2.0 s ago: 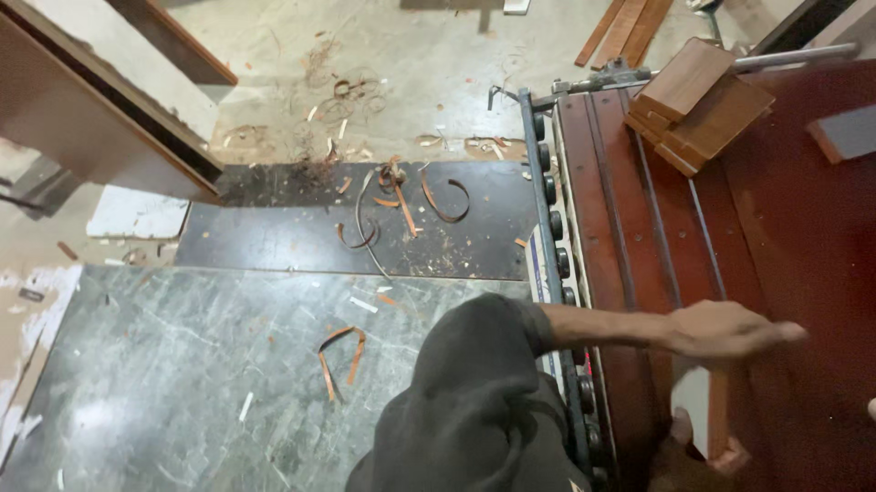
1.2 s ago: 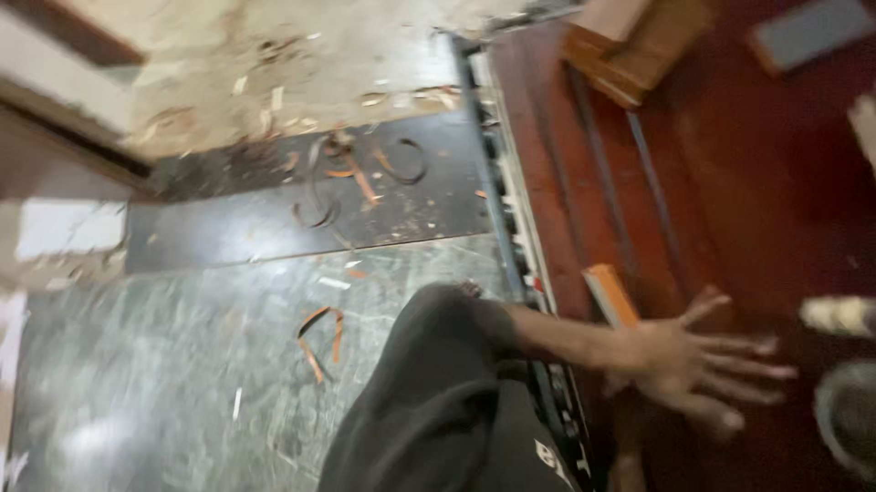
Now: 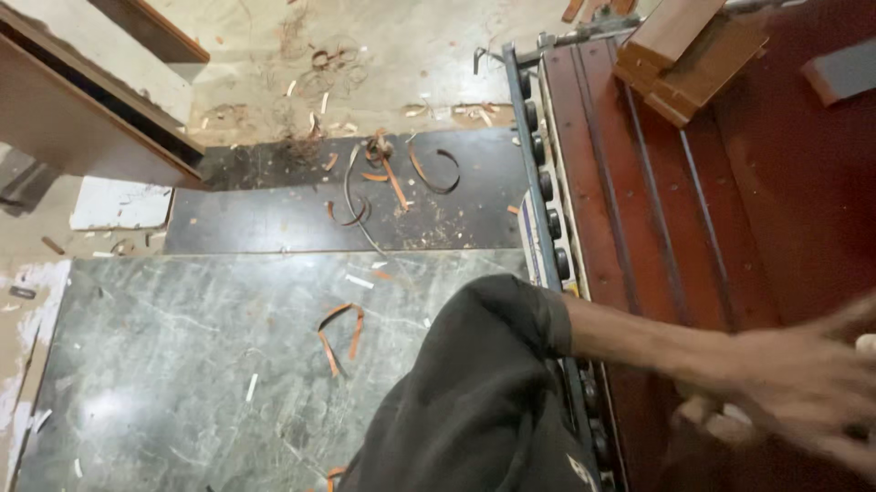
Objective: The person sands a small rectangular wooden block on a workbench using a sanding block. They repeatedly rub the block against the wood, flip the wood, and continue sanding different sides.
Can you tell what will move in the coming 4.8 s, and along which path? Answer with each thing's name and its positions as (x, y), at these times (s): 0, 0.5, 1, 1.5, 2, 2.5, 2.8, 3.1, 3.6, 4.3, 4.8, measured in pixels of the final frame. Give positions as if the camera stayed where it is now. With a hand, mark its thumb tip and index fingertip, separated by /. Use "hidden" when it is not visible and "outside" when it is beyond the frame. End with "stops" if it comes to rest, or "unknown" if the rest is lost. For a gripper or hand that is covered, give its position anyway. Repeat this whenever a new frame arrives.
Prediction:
white-faced wooden block: (655, 280) (675, 290) (641, 269) (666, 296) (693, 326) (690, 328) (673, 280) (669, 341) (645, 270) (646, 310) (676, 358)
left hand: (777, 423)/(813, 371) (757, 294)/(786, 273) (763, 365)/(841, 286) (846, 398)/outside (832, 382)/(845, 345) (782, 326)/(765, 302) (790, 436)/(868, 390) (757, 323)/(775, 280) (750, 381)/(786, 337) (725, 331)/(739, 269) outside
right hand: (598, 253)/(636, 257) (638, 305)/(677, 312) (628, 303)/(668, 312) (646, 308)/(680, 311) (662, 306)/(690, 307) (663, 302)/(695, 305) (658, 299)/(681, 301) (626, 294)/(657, 295) (638, 311)/(681, 312) (618, 314)/(657, 322) (647, 336)/(681, 347)

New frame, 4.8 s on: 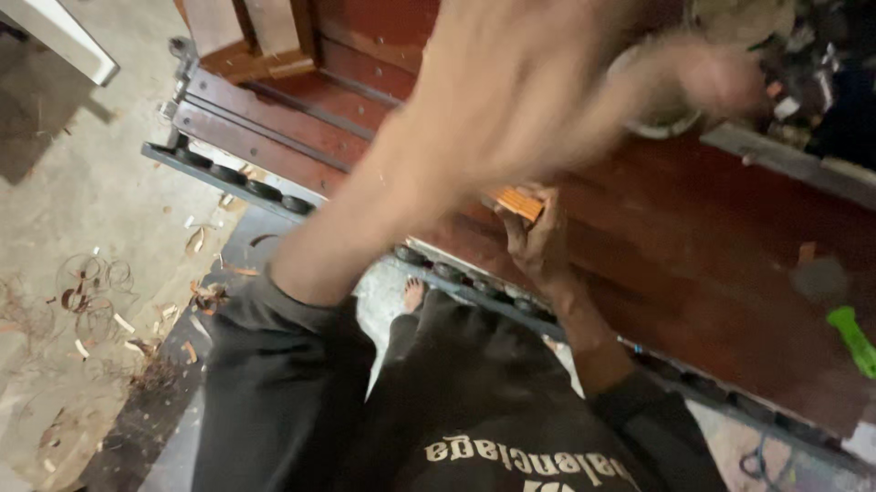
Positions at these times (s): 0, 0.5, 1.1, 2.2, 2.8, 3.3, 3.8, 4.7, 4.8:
white-faced wooden block: (516, 204) (411, 55) outside stops
brown wooden block: hidden hidden hidden (524, 172) (621, 346) (575, 283) (557, 183) (626, 142) (637, 152)
left hand: (630, 127)/(633, 20) (267, 75)/(221, 49) (392, 27)/outside (516, 195)/(523, 143) (598, 478)/(628, 433) (517, 398)/(528, 361) (440, 140)/(436, 138) (524, 123)/(525, 108) (556, 99)/(554, 77)
right hand: (498, 205)/(524, 187) (412, 63)/(441, 14) (474, 110)/(476, 115) (647, 419)/(653, 398) (654, 385)/(628, 346) (581, 279)/(616, 242) (546, 169)/(576, 142) (587, 150)/(615, 117) (592, 155)/(620, 124)

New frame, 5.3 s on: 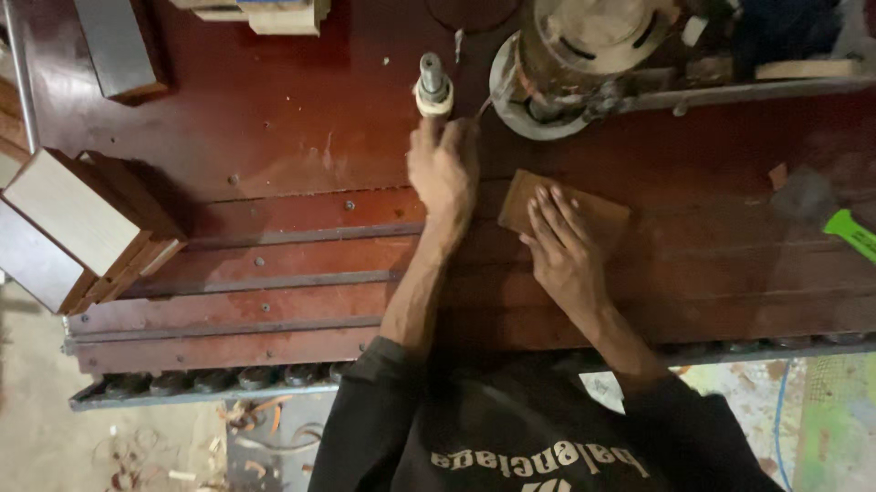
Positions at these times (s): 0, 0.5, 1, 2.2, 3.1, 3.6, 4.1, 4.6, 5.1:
brown wooden block: (563, 216) (423, 167) (417, 174) (411, 192) (416, 195) (381, 170) (360, 159) (440, 270) (430, 258)
left hand: (470, 131)/(465, 122) (368, 148)/(367, 123) (366, 197)/(359, 168) (393, 217)/(367, 184) (407, 228)/(380, 209) (384, 185)/(337, 184) (368, 201)/(343, 116) (420, 304)/(349, 295) (384, 198)/(438, 143)
right hand: (523, 235)/(530, 204) (392, 193)/(386, 169) (410, 222)/(394, 213) (455, 254)/(423, 240) (469, 263)/(435, 244) (451, 232)/(423, 234) (603, 288)/(591, 255) (464, 280)/(463, 251) (467, 264)/(459, 244)

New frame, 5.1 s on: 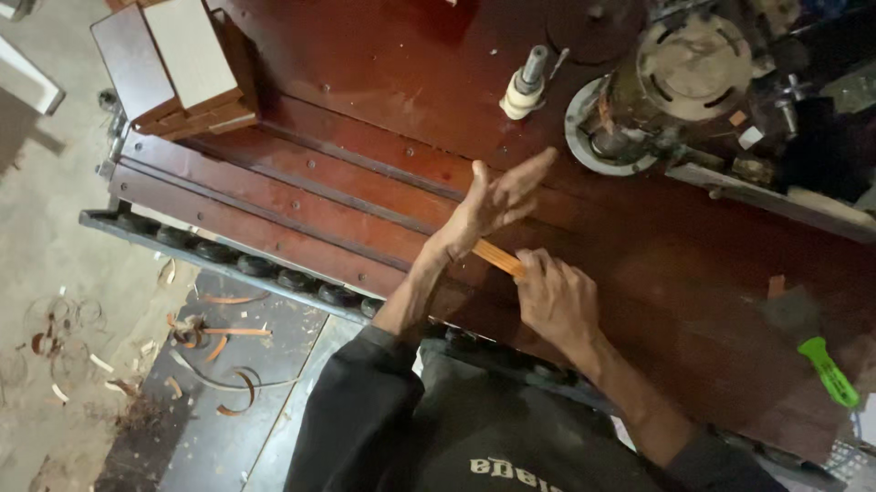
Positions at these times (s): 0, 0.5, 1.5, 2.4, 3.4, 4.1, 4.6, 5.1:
brown wooden block: (495, 256) (549, 281) hidden (597, 424) (513, 276) (481, 263) (488, 281) (502, 286)
left hand: (496, 183)/(551, 163) (419, 241)/(438, 157) (711, 395)/(718, 240) (748, 335)/(805, 259) (685, 338)/(692, 220) (647, 341)/(651, 247) (609, 296)/(586, 187) (637, 295)/(608, 210)
right hand: (522, 276)/(524, 256) (532, 286)/(538, 272) (518, 305)/(534, 278) outside (518, 298)/(527, 268) (504, 301)/(519, 279) (509, 296)/(527, 273) (517, 295)/(537, 274)

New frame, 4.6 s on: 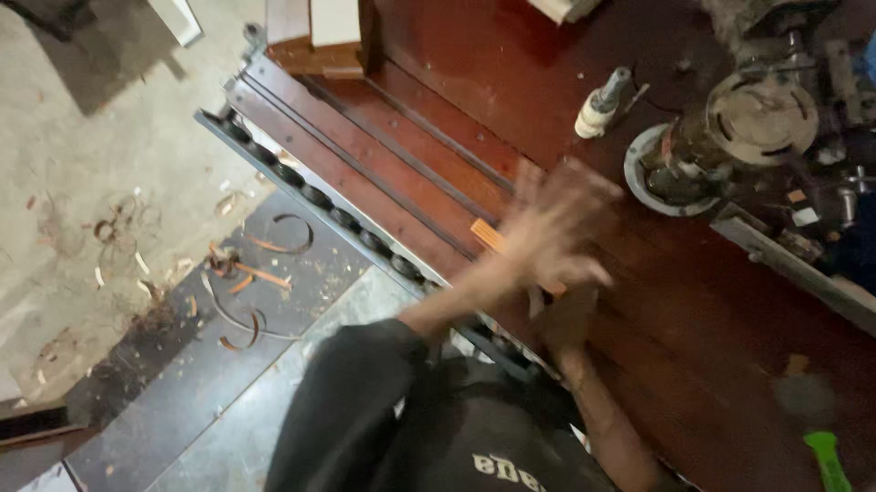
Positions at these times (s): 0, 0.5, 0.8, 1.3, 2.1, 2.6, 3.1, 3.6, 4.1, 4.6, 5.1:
brown wooden block: (515, 256) (527, 265) (534, 270) (546, 280) (558, 297) (538, 272) (521, 251) (554, 254) (512, 236) (557, 284) (515, 238)
left hand: (626, 273)/(636, 174) (653, 291)/(651, 210) (694, 348)/(730, 255) (607, 253)/(596, 175) (629, 270)/(632, 226) (675, 305)/(684, 209) (622, 304)/(614, 237) (650, 304)/(627, 237) (625, 291)/(606, 217) (657, 167)/(683, 66) (678, 374)/(747, 264)
right hand: (529, 275)/(554, 259) (538, 279)/(563, 265) (533, 272)/(558, 260) (538, 272)/(558, 261) (542, 296)/(566, 281) (524, 275)/(542, 260) (530, 276)/(555, 268) (533, 276)/(560, 267) (518, 256)/(551, 240) (541, 277)/(571, 272) (518, 282)/(543, 269)

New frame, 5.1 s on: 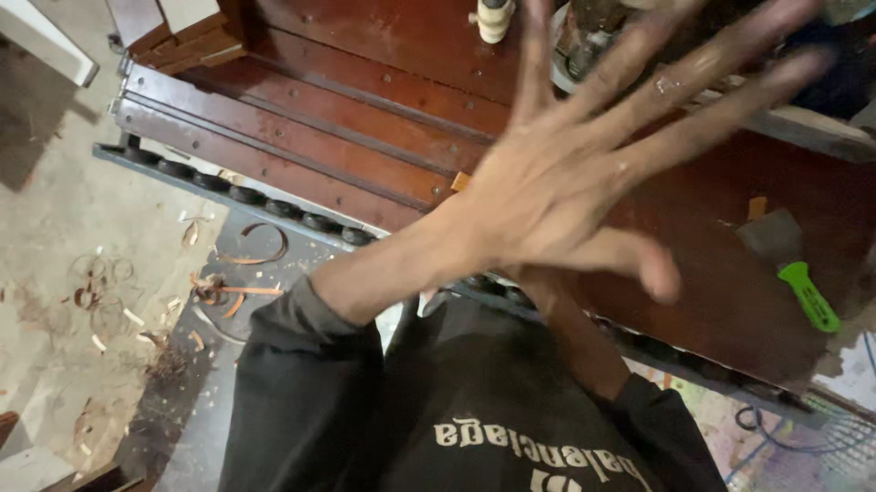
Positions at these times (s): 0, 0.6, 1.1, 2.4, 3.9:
brown wooden block: (464, 183) (475, 179) (496, 184) (539, 376) (531, 230)
left hand: (633, 264)/(674, 132) (607, 233)/(607, 151) (630, 223)/(612, 146) (496, 329)/(518, 278) (541, 178)/(567, 133)
right hand: (481, 225)/(501, 205) (488, 238)/(508, 191) (504, 211)/(510, 167) (535, 369)/(524, 308) (511, 241)/(535, 217)

